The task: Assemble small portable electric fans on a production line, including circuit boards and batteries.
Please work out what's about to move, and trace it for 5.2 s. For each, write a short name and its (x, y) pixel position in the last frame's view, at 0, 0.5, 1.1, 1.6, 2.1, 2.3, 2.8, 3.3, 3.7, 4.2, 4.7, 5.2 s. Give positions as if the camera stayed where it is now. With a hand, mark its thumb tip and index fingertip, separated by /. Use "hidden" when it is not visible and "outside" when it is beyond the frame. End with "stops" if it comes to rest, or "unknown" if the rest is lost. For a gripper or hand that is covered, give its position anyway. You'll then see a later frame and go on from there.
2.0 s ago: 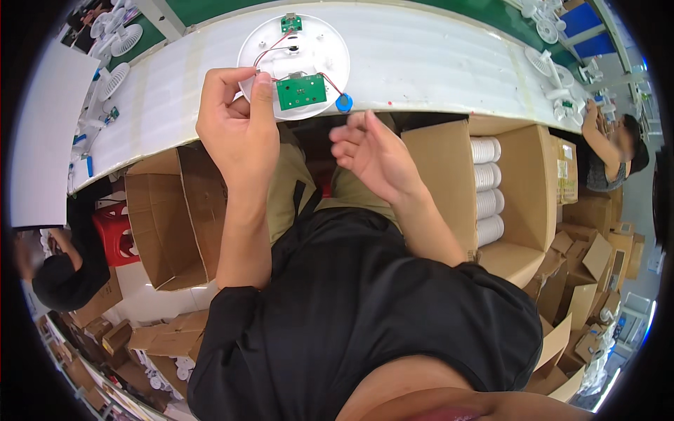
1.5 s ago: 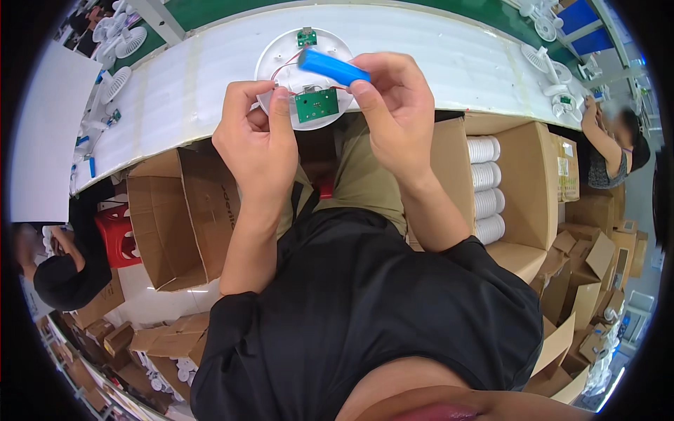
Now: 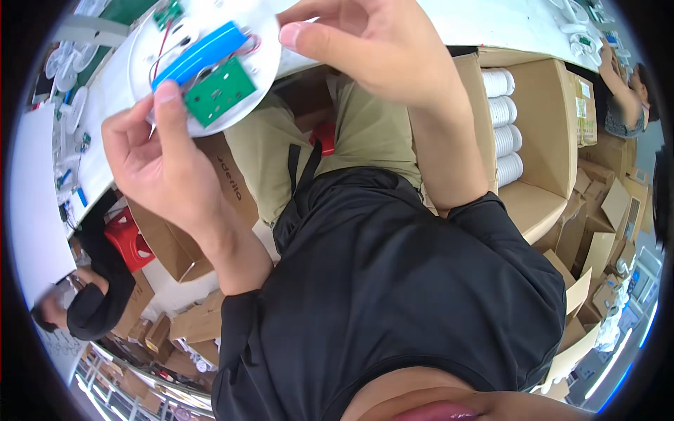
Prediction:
white portable fan: (203, 61) (145, 83) (123, 83) (151, 78) (188, 65) (195, 64) (204, 82) (227, 81) (205, 85) (221, 100) (227, 125) (229, 153)
blue cylindrical battery: (199, 57) (127, 85) (106, 85) (136, 80) (178, 71) (185, 68) (197, 87) (228, 89) hidden hidden hidden hidden
round white base cover: hidden (470, 140) (466, 145) (577, 97) (444, 28) (439, 28) (451, 31) (351, 10) (159, 146) (203, 138) (217, 161) (221, 190)
left hand: (162, 94)/(156, 110) (103, 115)/(111, 109) (95, 110)/(100, 102) (112, 108)/(116, 100) (146, 104)/(135, 93) (151, 101)/(129, 82) (162, 117)/(134, 95) (186, 128)/(155, 103) (205, 136)/(163, 115) (215, 185)/(192, 142) (214, 189)/(197, 146) (202, 213)/(207, 151)
right hand: (292, 49)/(256, 24) (523, 116)/(522, 106) (461, 136)/(468, 132) (537, 78)/(540, 71) (424, 31)/(429, 8) (446, 26)/(461, 18) (458, 50)/(455, 45) (436, 20)/outside (296, 70)/(290, 5) (277, 127)/(260, 55) (275, 160)/(241, 99) (258, 186)/(220, 151)

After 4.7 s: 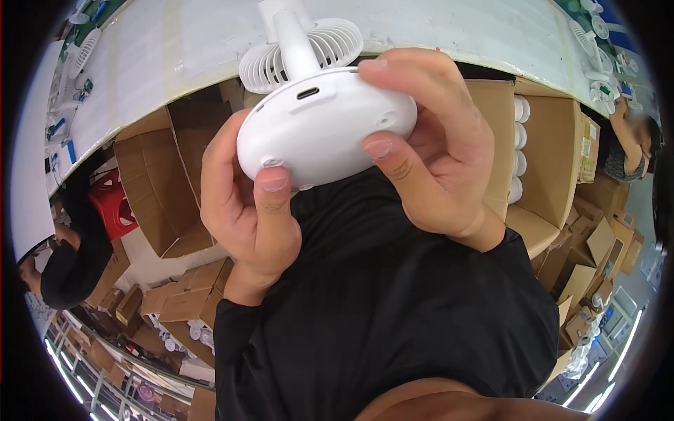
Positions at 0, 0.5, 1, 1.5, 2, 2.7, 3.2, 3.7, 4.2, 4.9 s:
white portable fan: (311, 89) (322, 119) (342, 117) (316, 134) (315, 108) (318, 99) (348, 103) (358, 129) (343, 107) (331, 130)
round white base cover: (326, 132) (327, 162) (292, 158) (253, 168) (252, 154) (252, 158) (270, 172) (281, 203) (307, 186) (288, 163)
left hand: (272, 165)/(247, 108) (268, 196)/(272, 116) (164, 191)/(270, 131) (115, 157)/(221, 112) (154, 219)/(297, 163) (130, 184)/(280, 144) (160, 190)/(308, 134) (171, 253)/(296, 212) (340, 312)/(340, 229) (190, 286)/(259, 190)
right hand: (362, 146)/(357, 63) (341, 172)/(326, 119) (353, 181)/(318, 92) (337, 241)/(293, 106) (319, 235)/(273, 102) (322, 259)/(277, 88) (322, 274)/(295, 99) (333, 289)/(293, 148) (333, 243)/(276, 142) (323, 223)/(267, 132)

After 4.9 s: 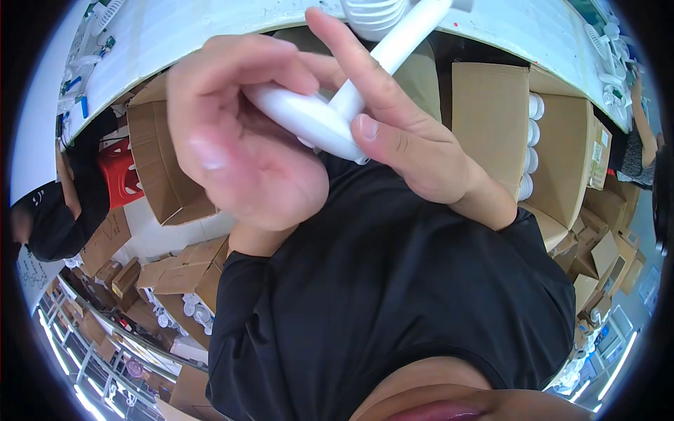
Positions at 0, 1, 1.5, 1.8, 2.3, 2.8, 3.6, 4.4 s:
white portable fan: (348, 100) outside hidden hidden hidden hidden hidden hidden
round white base cover: (302, 126) outside outside stops
left hand: (183, 137)/(284, 64) (46, 213)/(61, 181) unknown

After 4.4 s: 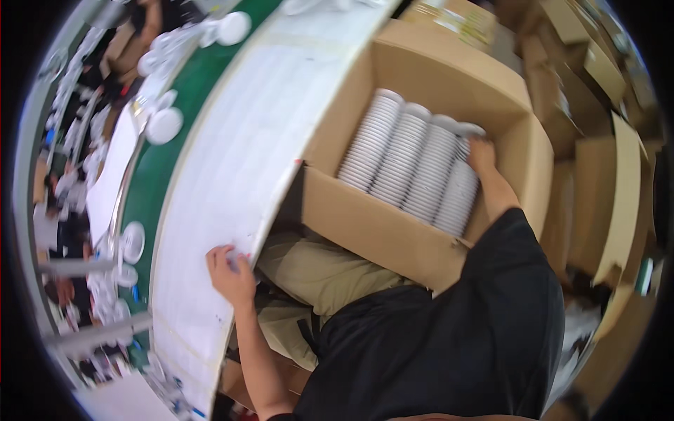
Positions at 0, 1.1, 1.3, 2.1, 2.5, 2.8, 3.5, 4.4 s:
stack of round white covers: (468, 145) (274, 101) (265, 113) stops
stack of round white covers: hidden hidden (475, 158) (467, 154) (465, 154) (462, 155) (465, 152) (268, 113)
right hand: (475, 151)/(474, 144) (285, 88)/(285, 70) (276, 103)/(275, 72) (455, 160)/(464, 149) (462, 152)/(468, 145) (464, 151)/(464, 140) (471, 149)/(468, 138) (244, 140)/(247, 101)

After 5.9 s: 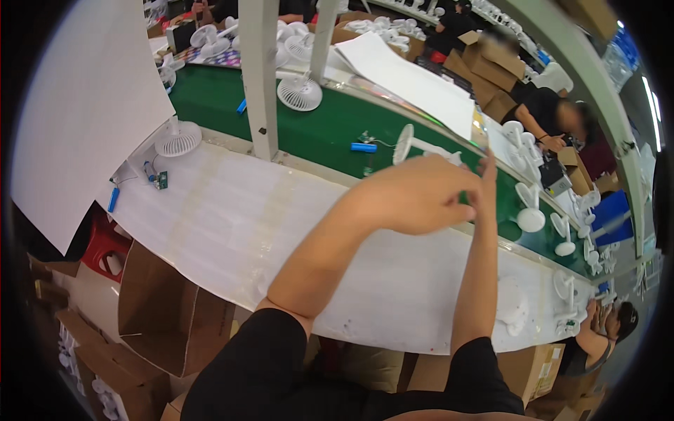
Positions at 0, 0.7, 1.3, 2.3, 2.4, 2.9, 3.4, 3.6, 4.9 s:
white portable fan: (423, 148) (405, 145) (273, 47) (279, 47) stops
white portable fan: (293, 89) (293, 89) (293, 89) (390, 88) (423, 119) (440, 166) (442, 164) (441, 173) (446, 174)
blue cylindrical battery: (242, 105) (242, 105) (242, 105) (394, 167) (412, 176) (412, 214) (438, 210) (436, 220) (443, 223)
left hand: (464, 212)/(468, 204) (479, 232)/(469, 224) (474, 218)/(464, 207) (407, 119)/(414, 113) (407, 110)/(403, 94) (439, 151)/(437, 145) (421, 141)/(429, 134) (425, 147)/(436, 135) (430, 158)/(442, 135)
right hand: (465, 168)/(481, 150) (428, 152)/(431, 150) (304, 37)/(307, 45) (398, 112)/(400, 96) (425, 134)/(428, 117) (429, 177)/(423, 158) (452, 150)/(451, 132) (443, 154)/(438, 147) (445, 156)/(441, 150)

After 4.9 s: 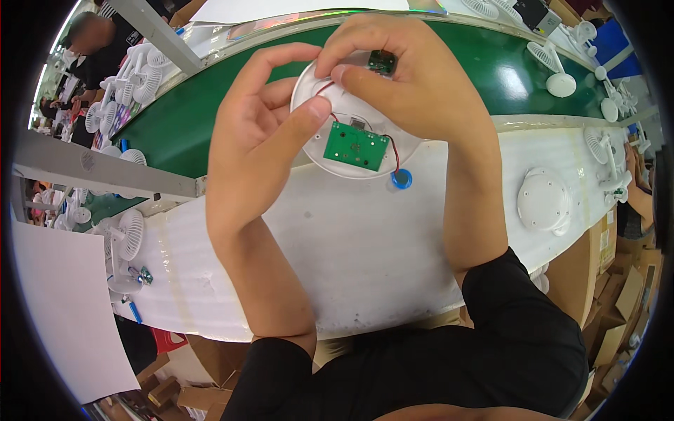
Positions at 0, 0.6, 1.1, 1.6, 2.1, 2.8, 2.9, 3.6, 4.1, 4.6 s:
white portable fan: (356, 118) (350, 130) (340, 136) (326, 101) (279, 68) (325, 71) (325, 71) (336, 75) (338, 80) (375, 92)
blue cylindrical battery: (401, 179) (398, 166) (382, 170) (376, 141) (355, 104) (322, 52) (321, 60) (332, 67) (330, 69) (367, 87)
left hand: (316, 107)/(314, 56) (289, 112)/(290, 71) (273, 114)/(281, 101) (257, 101)/(266, 95) (232, 92)/(236, 75) (276, 88)/(281, 67) (283, 87)/(285, 62) (301, 95)/(295, 68) (298, 86)/(292, 68) (312, 90)/(321, 73)
right hand: (345, 81)/(331, 78) (330, 82)/(309, 78) (319, 87)/(305, 87) (325, 44)/(318, 33) (321, 57)/(312, 61) (352, 43)/(342, 29) (355, 48)/(348, 35) (371, 71)/(348, 57) (454, 70)/(443, 29) (533, 196)/(533, 176)

